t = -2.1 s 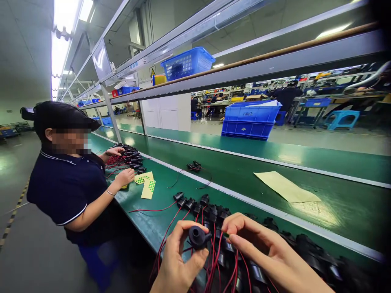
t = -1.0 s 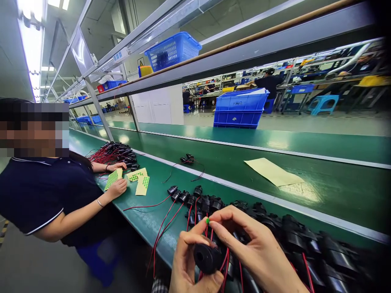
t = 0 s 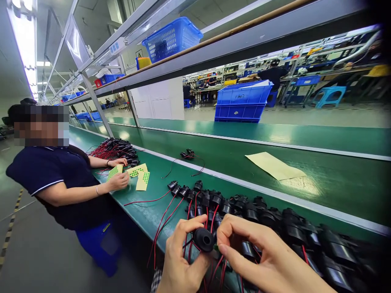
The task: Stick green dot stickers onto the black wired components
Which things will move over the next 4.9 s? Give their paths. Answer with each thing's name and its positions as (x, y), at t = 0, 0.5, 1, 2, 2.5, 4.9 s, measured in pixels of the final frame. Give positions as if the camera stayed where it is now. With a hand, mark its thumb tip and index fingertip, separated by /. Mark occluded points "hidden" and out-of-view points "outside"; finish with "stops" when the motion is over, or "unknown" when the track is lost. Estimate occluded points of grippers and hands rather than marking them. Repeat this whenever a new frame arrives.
black wired pump component: (204, 240) (206, 242) (205, 243) (202, 238) (197, 228) hidden
green dot sticker: (217, 247) hidden hidden hidden (198, 233) hidden
left hand: (212, 249)/(207, 231) (210, 252)/(209, 234) (207, 251)/(207, 232) (203, 242)/(202, 223) (196, 240)/(201, 213) (140, 182)/(142, 184)
right hand: (217, 240)/(224, 254) (220, 243)/(223, 255) (218, 244)/(218, 254) (202, 238)/(204, 232) (199, 234)/(190, 216) unknown

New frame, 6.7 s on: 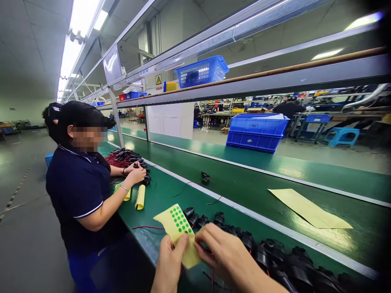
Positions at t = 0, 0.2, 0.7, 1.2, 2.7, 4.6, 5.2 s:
black wired pump component: (205, 177) (205, 177) (205, 176) (229, 211) outside outside outside
yellow sheet of green dot stickers: (178, 231) (159, 204) (159, 199) stops
left hand: (183, 230)/(184, 234) (165, 206)/(159, 201) (154, 217)/(150, 210) (234, 217)/(226, 203) outside outside outside/(273, 288)
right hand: (198, 237)/(197, 242) (204, 189)/(204, 186) (202, 180)/(204, 174) (239, 215)/(226, 190) outside outside outside/(258, 281)

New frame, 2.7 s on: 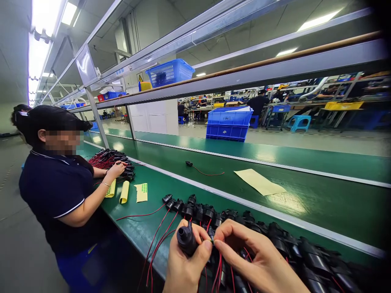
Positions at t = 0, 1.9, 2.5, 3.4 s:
black wired pump component: (187, 239) (200, 261) (200, 244) (198, 250)
green dot sticker: (213, 242) hidden (203, 251) hidden
left hand: (209, 239)/(200, 248) (218, 281)/(216, 268) (201, 254)/(210, 235) (199, 259)/(210, 241)
right hand: (214, 240)/(217, 251) (215, 259)/(204, 247) (208, 253)/(198, 231) (208, 256)/(196, 238)

